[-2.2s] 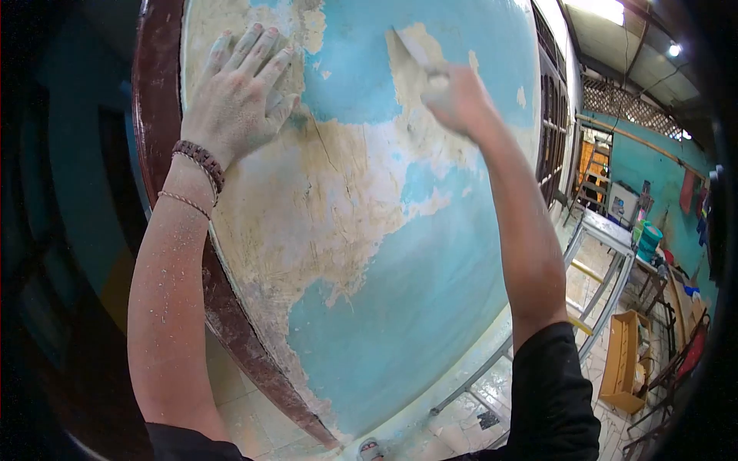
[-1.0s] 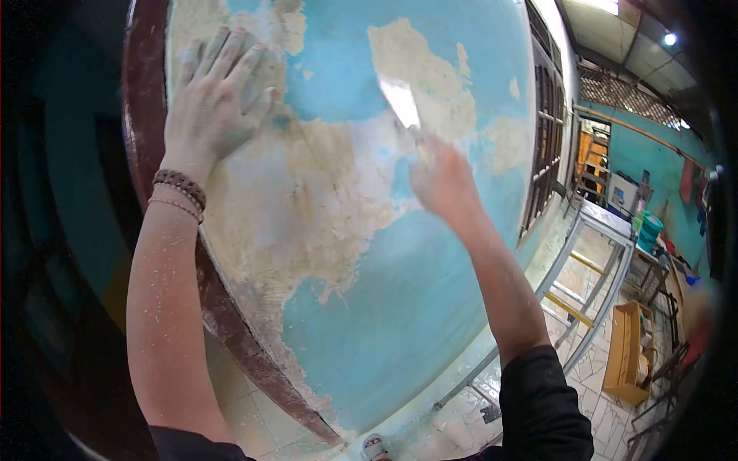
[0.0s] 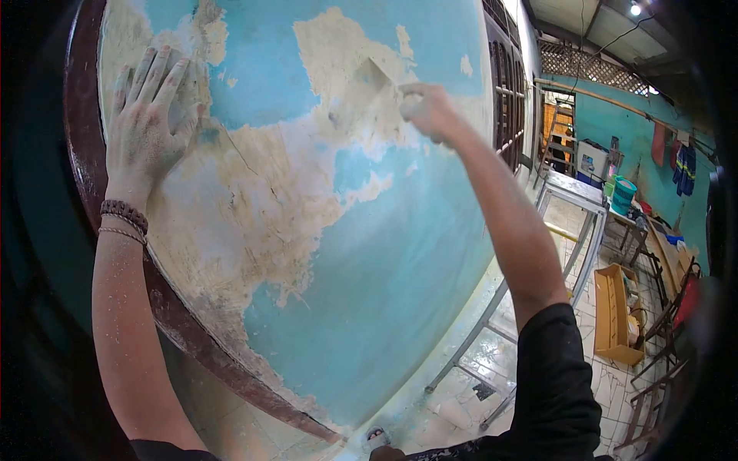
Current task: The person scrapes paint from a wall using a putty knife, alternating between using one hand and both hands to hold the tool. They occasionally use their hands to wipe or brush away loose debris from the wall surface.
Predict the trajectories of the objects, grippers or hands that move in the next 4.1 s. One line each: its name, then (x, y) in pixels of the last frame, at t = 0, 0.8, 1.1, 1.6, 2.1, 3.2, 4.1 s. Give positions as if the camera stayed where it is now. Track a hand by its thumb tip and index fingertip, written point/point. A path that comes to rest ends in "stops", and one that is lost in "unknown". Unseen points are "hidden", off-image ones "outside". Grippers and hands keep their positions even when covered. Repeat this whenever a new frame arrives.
putty knife with cream handle: (394, 88) (415, 83) (416, 84) (427, 77) (426, 109) (424, 62) (370, 114)
left hand: (182, 107)/(168, 59) (197, 96)/(186, 43) (210, 83)/(201, 31) (241, 62)/(235, 14) (240, 58)/(238, 12) (314, 115)/(299, 60) (367, 139)/(367, 97)
right hand: (409, 103)/(403, 85) (419, 100)/(414, 89) (420, 90)/(413, 87) (427, 90)/(428, 88) (436, 117)/(434, 107) (434, 90)/(423, 65) (399, 139)/(382, 118)

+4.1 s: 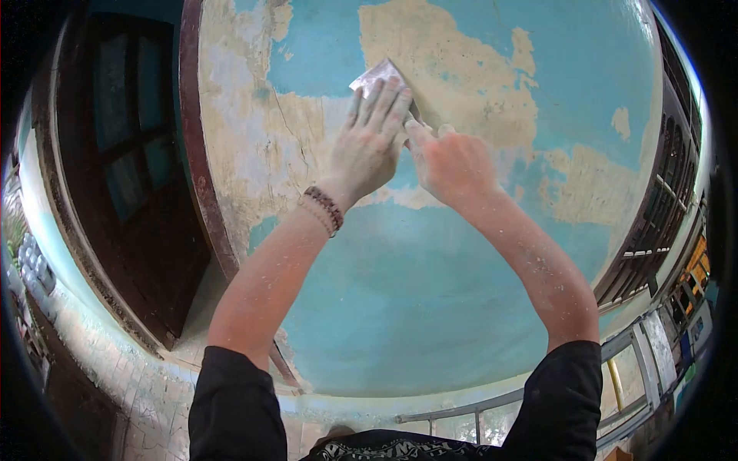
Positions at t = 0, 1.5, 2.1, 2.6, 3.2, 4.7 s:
putty knife with cream handle: (405, 113) (413, 133) (424, 121) (430, 117) (424, 116) (419, 107)
left hand: (397, 139)/(403, 94) (402, 126)/(399, 89) (398, 116)/(405, 80) (430, 113)/(435, 106) (427, 113)/(428, 111) (416, 109)/(415, 106)
right hand: (431, 153)/(422, 122) (443, 149)/(437, 135) (500, 134)/(494, 164) (504, 119)/(505, 148) (499, 118)/(500, 151) (501, 96)/(486, 95)

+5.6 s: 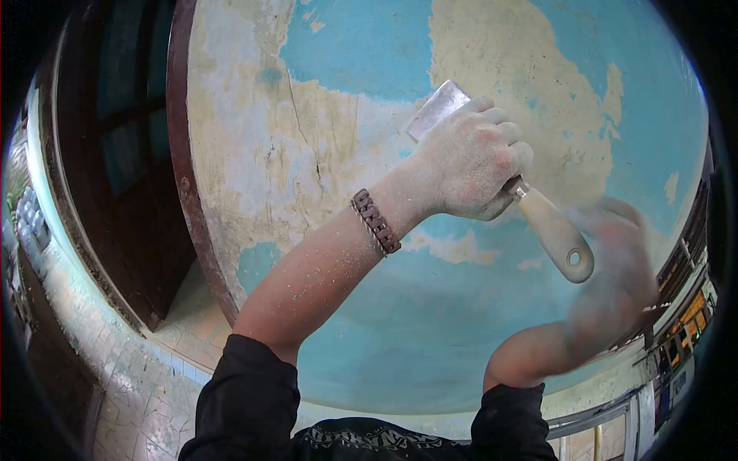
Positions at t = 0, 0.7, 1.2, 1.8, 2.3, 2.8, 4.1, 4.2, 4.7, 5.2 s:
putty knife with cream handle: (510, 181) (504, 174) (507, 170) (484, 204) (479, 162) (496, 167) (487, 160) (489, 173) (481, 169) (468, 194)
left hand: (509, 174)/(503, 170) (502, 169)/(500, 165) (511, 172)/(503, 167) (479, 187)/(481, 188) (483, 151)/(484, 151) (506, 165)/(489, 160) (500, 162)/(480, 154) (497, 165)/(478, 156) (492, 166)/(479, 162) (469, 176)/(466, 173)
right hand: (587, 219)/(582, 218) (615, 231)/(602, 212) (652, 249)/(630, 252) (542, 241)/(531, 253) (569, 191)/(560, 192) (616, 245)/(639, 226) (613, 222)/(614, 198) (587, 211)/(569, 210) (633, 297)/(646, 273) (489, 229)/(502, 217)

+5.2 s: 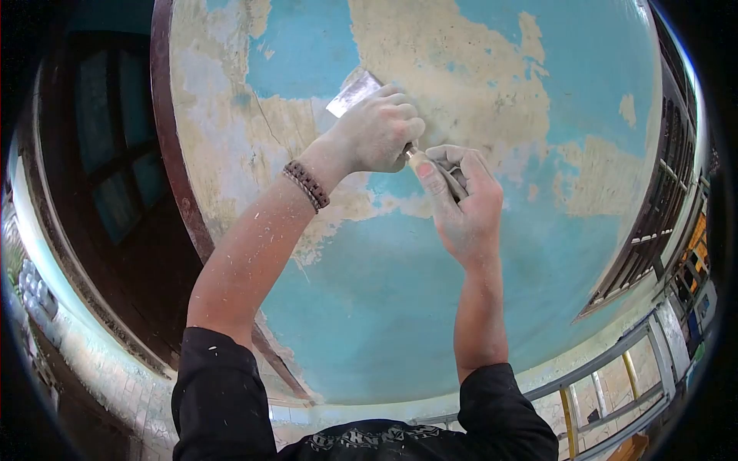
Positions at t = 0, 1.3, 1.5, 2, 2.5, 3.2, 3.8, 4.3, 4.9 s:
putty knife with cream handle: (406, 148) (429, 89) (428, 91) (428, 91) (420, 109) (414, 88) (395, 134) (373, 162) (376, 148)
left hand: (408, 137)/(403, 133) (432, 63)/(422, 73) (434, 63)/(426, 72) (434, 63)/(424, 71) (423, 86)/(413, 93) (420, 65)/(416, 56) (404, 96)/(398, 91) (403, 142)/(375, 110) (404, 208)/(406, 192)
right hand: (424, 166)/(434, 155) (530, 77)/(519, 48) (601, 100)/(579, 88) (563, 96)/(550, 105) (486, 112)/(491, 113) (426, 134)/(423, 97) (393, 185)/(383, 157) (407, 124)/(392, 104) (379, 110)/(368, 95)

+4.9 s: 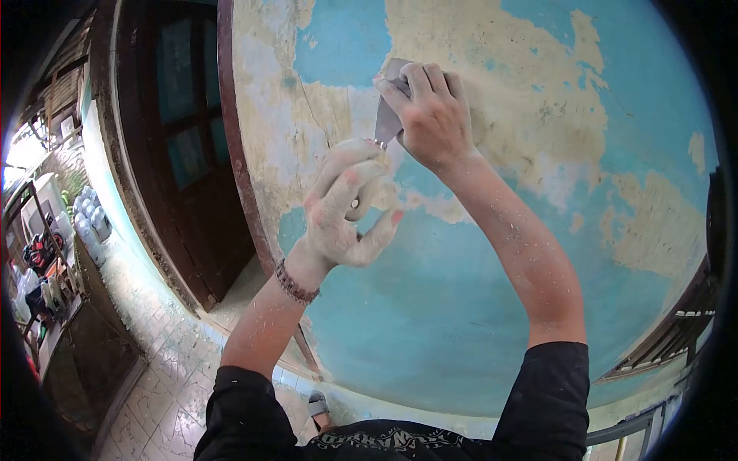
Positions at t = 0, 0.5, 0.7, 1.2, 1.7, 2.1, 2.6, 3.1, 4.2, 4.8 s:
putty knife with cream handle: (382, 139) (382, 141) (380, 119) (377, 129) (381, 119) (381, 109) (367, 58) (364, 10) (384, 290) (384, 359)
left hand: (393, 201)/(389, 185) (399, 185)/(380, 203) (387, 153)/(366, 185) (366, 154)/(352, 187) (367, 140)/(375, 167) (371, 123)/(354, 160) (346, 81)/(348, 117) (345, 21)/(331, 66) (387, 308)/(382, 311) (363, 367)/(362, 367)
right hand: (400, 104)/(391, 88) (387, 106)/(379, 78) (383, 89)/(372, 61) (380, 91)/(374, 65) (385, 81)/(376, 63) (383, 68)/(378, 58) (375, 38)/(374, 32) (370, 17)/(371, 14) (384, 266)/(373, 244) (374, 377)/(371, 378)

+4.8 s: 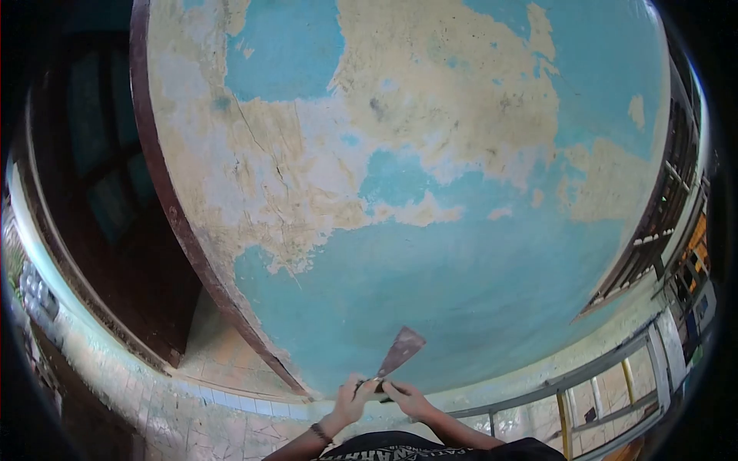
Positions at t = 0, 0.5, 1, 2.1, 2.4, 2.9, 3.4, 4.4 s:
putty knife with cream handle: (384, 370) (399, 323) (420, 166) (372, 156) (377, 178) (381, 171) (367, 262) (391, 386)
left hand: (369, 384)/(367, 384) (389, 334)/(388, 314) (409, 148)/(425, 113) (370, 150)/(375, 105) (376, 165)/(382, 125) (377, 162)/(385, 123) (361, 256)/(372, 222) (363, 165)/(308, 126)
right hand: (382, 390)/(377, 390) (408, 335)/(398, 324) (427, 174)/(433, 142) (368, 173)/(376, 135) (376, 190)/(384, 153) (378, 189)/(395, 154) (361, 276)/(374, 240) (396, 397)/(390, 386)

